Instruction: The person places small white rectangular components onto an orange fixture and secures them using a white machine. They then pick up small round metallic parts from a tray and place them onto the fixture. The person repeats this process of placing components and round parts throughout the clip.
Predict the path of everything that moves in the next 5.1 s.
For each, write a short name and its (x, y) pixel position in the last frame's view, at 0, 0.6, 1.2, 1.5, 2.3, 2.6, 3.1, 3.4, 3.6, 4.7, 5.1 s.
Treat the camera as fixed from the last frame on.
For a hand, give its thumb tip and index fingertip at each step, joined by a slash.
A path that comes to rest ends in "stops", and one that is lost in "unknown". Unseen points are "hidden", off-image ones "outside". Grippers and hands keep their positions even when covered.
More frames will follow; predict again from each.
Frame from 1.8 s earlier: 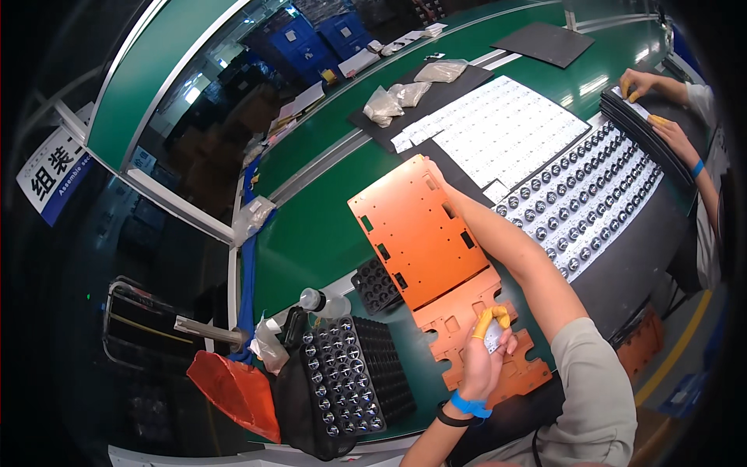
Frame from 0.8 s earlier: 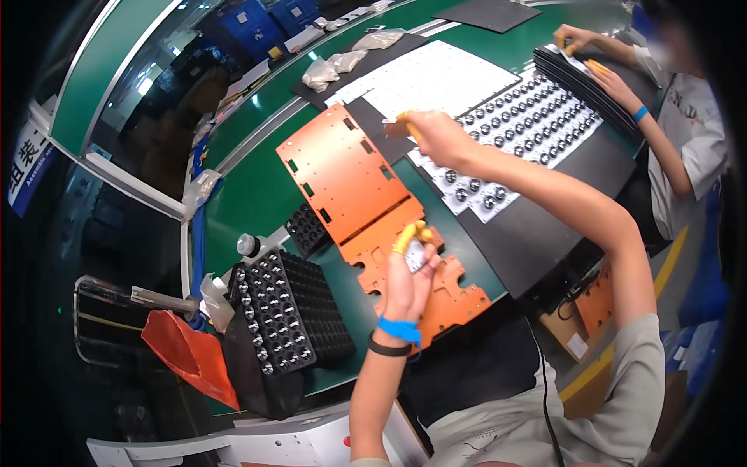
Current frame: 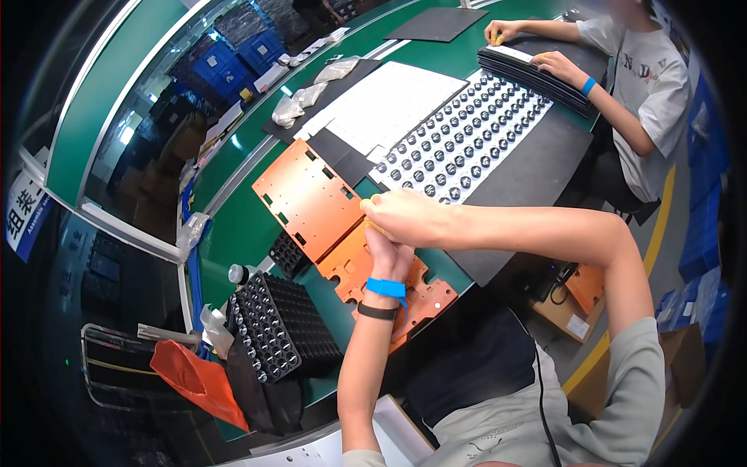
stack of small white plates: (400, 253) (409, 249) (421, 256) (411, 252) (417, 241) (412, 242) (416, 241) (419, 241) (414, 242) (414, 242) (408, 244)
white plate strip: (308, 132) (307, 134) (317, 145) (334, 150) (353, 143) (337, 148) hidden hidden hidden hidden hidden
left hand: (372, 206)/(393, 198) (390, 230)/(415, 230) (406, 236)/(428, 235) (396, 232)/(416, 229) (401, 217)/(423, 216) (396, 221)/(418, 219) (400, 219)/(423, 216) (404, 217)/(428, 216) (399, 219)/(424, 216) (393, 221)/(417, 217) (392, 222)/(416, 218)
right hand: (383, 218)/(379, 208) (318, 150)/(316, 137) (324, 166)/(320, 152) (338, 179)/(329, 164) (342, 166)/(344, 162) (322, 170)/(327, 175) (342, 156)/(342, 153) (347, 165)/(343, 156) (343, 168)/(339, 163) (330, 166)/(330, 165) (328, 169)/(325, 167)

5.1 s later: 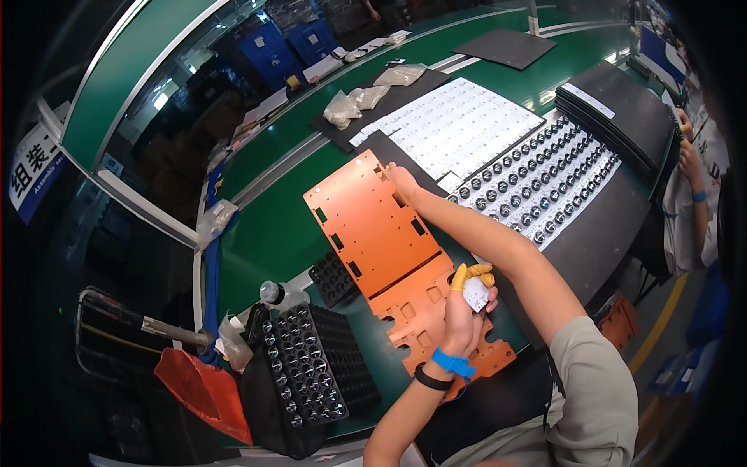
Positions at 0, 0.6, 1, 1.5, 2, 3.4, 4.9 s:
left hand: (463, 267)/(488, 268) (468, 268)/(493, 270) (466, 269)/(492, 270) (450, 258)/(489, 253) (454, 260)/(484, 256) (460, 276)/(485, 277) (447, 256)/(480, 248)
right hand: (384, 182)/(380, 179) (385, 179)/(383, 175) (402, 166)/(391, 154) (477, 263)/(451, 255) (478, 306)/(468, 269) (506, 108)/(523, 106) (478, 297)/(474, 278)

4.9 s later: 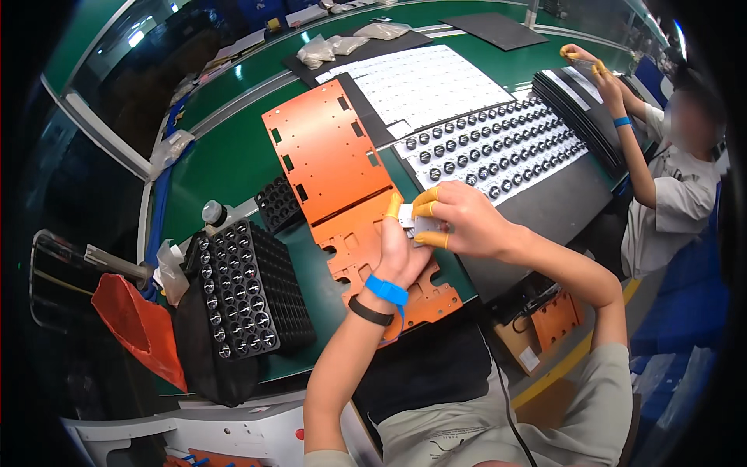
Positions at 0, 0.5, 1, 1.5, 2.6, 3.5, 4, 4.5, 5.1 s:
stack of small white plates: (416, 222) (435, 218) (428, 202) (431, 211) (414, 224) (423, 225) (420, 225) (399, 220) (401, 220)
round black metallic part: hidden hidden hidden hidden hidden (399, 411) (432, 203) (431, 216) (429, 220)
left hand: (396, 194)/(432, 190) (422, 194)/(448, 196) (404, 190)/(429, 185) (415, 189)/(442, 192) (406, 199)/(432, 200) (407, 200)/(437, 202) (409, 195)/(436, 203) (410, 196)/(424, 194) (418, 200)/(425, 196)
right hand: (425, 236)/(423, 216) (439, 195)/(429, 190) (300, 246)/(292, 234) (242, 349)/(240, 337) (348, 427)/(351, 418) (425, 405)/(433, 377) (439, 216)/(437, 201) (436, 226)/(436, 206) (436, 230)/(438, 211)

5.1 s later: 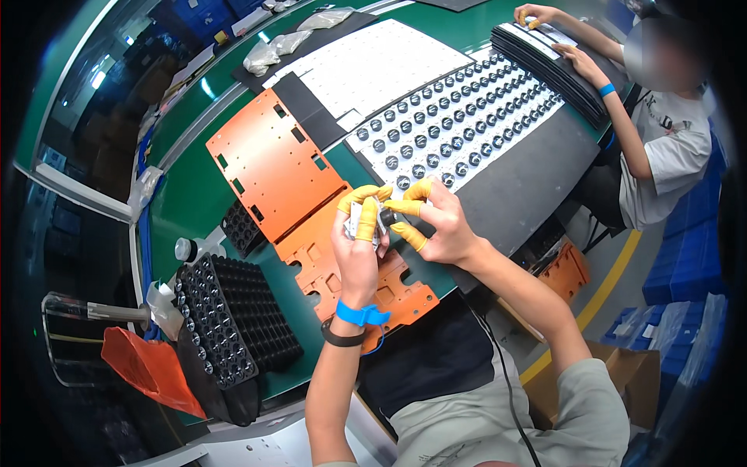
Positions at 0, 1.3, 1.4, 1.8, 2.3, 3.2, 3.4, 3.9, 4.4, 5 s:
stack of small white plates: (355, 224) (365, 225) (368, 221) (375, 225) (371, 211) (470, 275) (466, 274) (345, 212) (348, 214) (353, 196)
white square plate: (378, 212) (380, 207) (384, 203) (391, 202) (403, 178) (362, 218) (361, 218) hidden hidden hidden
round black metallic part: (388, 217) (389, 206) (392, 200) (400, 198) (400, 181) hidden hidden hidden hidden hidden
left hand: (369, 200)/(377, 193) (357, 196)/(375, 190) (362, 194)/(377, 186) (370, 196)/(384, 189) (379, 196)/(379, 186) (470, 263)/(465, 248) (473, 254)/(464, 240) (342, 191)/(355, 188) (336, 188)/(346, 186) (331, 193)/(366, 179)
right hand: (398, 226)/(395, 206) (402, 223)/(392, 198) (403, 218)/(395, 192) (409, 212)/(401, 189) (411, 186)/(416, 175) (370, 214)/(394, 221) (371, 213)/(396, 218) (294, 169)/(313, 166) (221, 368)/(220, 358) (321, 298)/(315, 267)

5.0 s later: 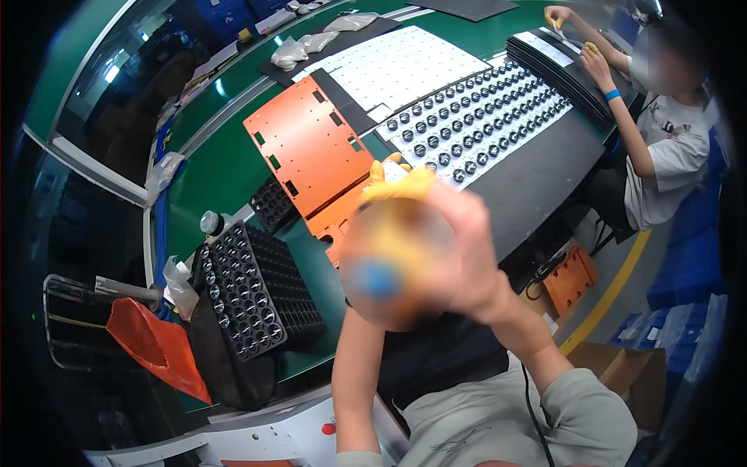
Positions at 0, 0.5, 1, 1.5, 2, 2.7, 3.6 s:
stack of small white plates: (393, 173) (404, 202) (404, 195) (403, 196) (375, 222) (402, 271) (428, 266)
white square plate: hidden (422, 189) (428, 174) (429, 175) (410, 224) (412, 223) (416, 220)
left hand: (375, 167)/(405, 160) (406, 172)/(427, 167) (434, 179)/(427, 159) (431, 184)/(424, 169) (399, 201)/(388, 186) (410, 255)/(397, 236) (431, 261)/(414, 234)
right hand: (380, 239)/(379, 208) (443, 189)/(432, 168) (445, 195)/(445, 179) (442, 194)/(447, 179) (422, 219)/(438, 231) (415, 217)/(440, 231) (421, 209)/(439, 206)

